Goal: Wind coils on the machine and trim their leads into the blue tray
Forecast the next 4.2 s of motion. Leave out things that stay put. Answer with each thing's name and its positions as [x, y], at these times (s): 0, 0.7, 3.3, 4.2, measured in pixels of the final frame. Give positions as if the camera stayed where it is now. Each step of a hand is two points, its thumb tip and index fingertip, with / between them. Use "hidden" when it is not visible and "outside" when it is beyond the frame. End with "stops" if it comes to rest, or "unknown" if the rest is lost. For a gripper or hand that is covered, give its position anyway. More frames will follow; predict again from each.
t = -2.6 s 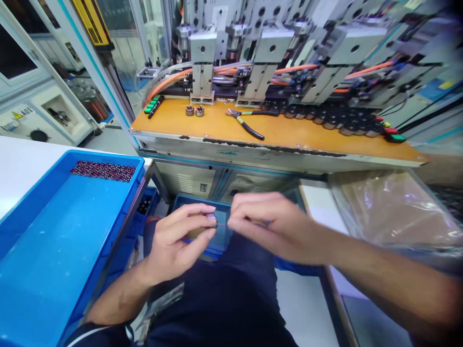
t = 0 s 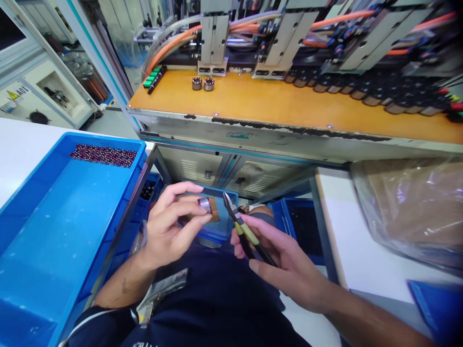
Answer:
cutting pliers with green and black handles: [245, 232] [244, 245] [261, 100] [236, 86]
small copper-wound stator: [205, 205] [210, 211] [124, 174] hidden
small copper-wound stator: [197, 84] [197, 84] [197, 84] [165, 94]
left hand: [206, 219]/[204, 211] [206, 226]/[192, 210] [133, 178]/[127, 166] [175, 93]/[157, 70]
right hand: [247, 257]/[235, 219] [256, 279]/[241, 229] [258, 106]/[260, 103] [235, 89]/[241, 88]

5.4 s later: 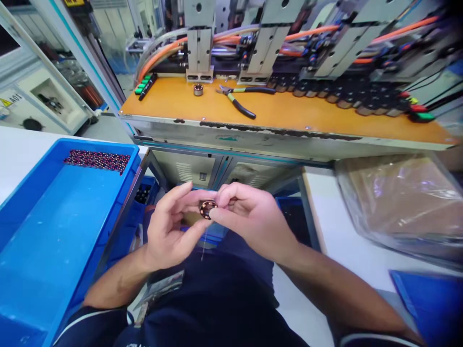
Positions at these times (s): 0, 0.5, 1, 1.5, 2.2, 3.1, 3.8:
small copper-wound stator: [207, 208] [210, 211] [211, 221] [214, 226] [214, 233] [209, 238] [209, 238]
left hand: [210, 226]/[192, 183] [214, 228]/[197, 182] [220, 243]/[223, 211] [222, 247]/[225, 218] [217, 255]/[221, 226] [220, 267]/[223, 226] [213, 268]/[218, 231]
right hand: [210, 211]/[222, 209] [217, 219]/[224, 219] [223, 215]/[232, 229] [230, 229]/[247, 232] [218, 211]/[229, 222] [225, 230]/[231, 245] [234, 235]/[223, 232]

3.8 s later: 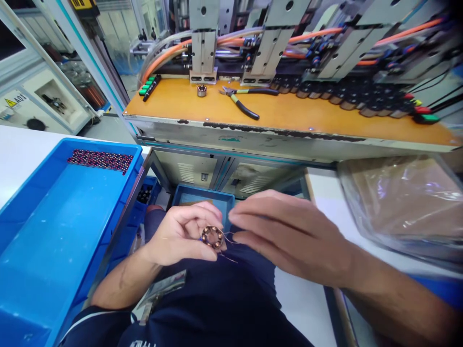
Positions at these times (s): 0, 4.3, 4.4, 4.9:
small copper-wound stator: [212, 238] [200, 227] [193, 218] [201, 212]
left hand: [219, 266]/[223, 230] [202, 242]/[212, 216] [200, 233]/[197, 212] [207, 226]/[194, 215]
right hand: [239, 235]/[228, 231] [209, 232]/[204, 233] [216, 225]/[210, 230] [215, 211]/[216, 220]

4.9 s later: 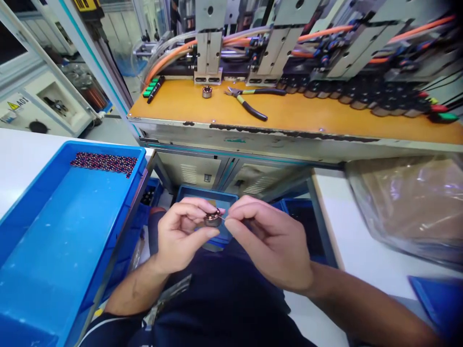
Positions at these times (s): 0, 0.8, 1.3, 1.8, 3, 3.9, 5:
cutting pliers with green and black handles: [246, 98] [246, 98] [246, 98] [246, 98] [261, 132] [234, 236] [243, 239]
small copper-wound stator: [213, 219] [230, 212] [226, 216] [226, 220] [179, 200] [196, 204] [200, 210]
left hand: [219, 233]/[207, 222] [224, 231]/[217, 200] [227, 228]/[235, 209] [228, 232]/[228, 217] [182, 211]/[183, 204] [198, 217]/[202, 207] [200, 226]/[180, 217]
right hand: [228, 218]/[230, 227] [232, 213]/[236, 208] [227, 233]/[237, 222] [236, 209]/[238, 223] [261, 152]/[256, 126] [242, 260]/[224, 221] [252, 264]/[231, 227]

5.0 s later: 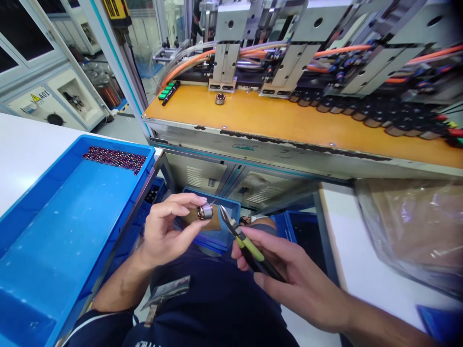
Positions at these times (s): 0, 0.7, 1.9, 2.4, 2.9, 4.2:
cutting pliers with green and black handles: [245, 244] [242, 249] hidden hidden hidden [263, 104]
small copper-wound stator: [205, 211] [208, 216] [118, 238] [127, 182] [134, 181] hidden
small copper-wound stator: [220, 98] [220, 98] [220, 98] [220, 98] [220, 98] [211, 138]
left hand: [203, 227]/[187, 215] [204, 232]/[190, 220] [120, 241]/[120, 228] [128, 176]/[129, 178] [139, 179]/[132, 171] [219, 149]/[196, 114]
right hand: [252, 270]/[235, 231] [248, 275]/[226, 236] unknown

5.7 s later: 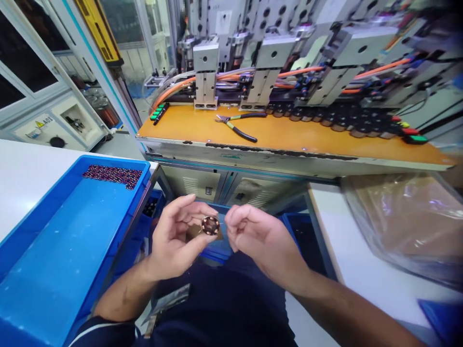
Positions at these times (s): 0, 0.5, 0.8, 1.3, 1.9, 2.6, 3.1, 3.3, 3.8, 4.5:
small copper-wound stator: [211, 226] [213, 227] [216, 232] [219, 236] [220, 246] [219, 244] [216, 245] stops
left hand: [213, 240]/[197, 198] [213, 243]/[216, 219] [221, 247]/[221, 222] [220, 248]/[223, 227] [221, 262]/[226, 237] [221, 262]/[224, 234] [220, 270]/[223, 230] [221, 275]/[223, 233] [221, 276]/[222, 238] [217, 268]/[226, 241]
right hand: [223, 237]/[229, 234] [226, 229]/[231, 235] [225, 223]/[234, 240] [227, 236]/[240, 246] [214, 225]/[225, 232] [228, 235]/[234, 248] [228, 238]/[235, 252] [230, 241]/[234, 255] [239, 257]/[240, 259] [233, 247]/[230, 252]

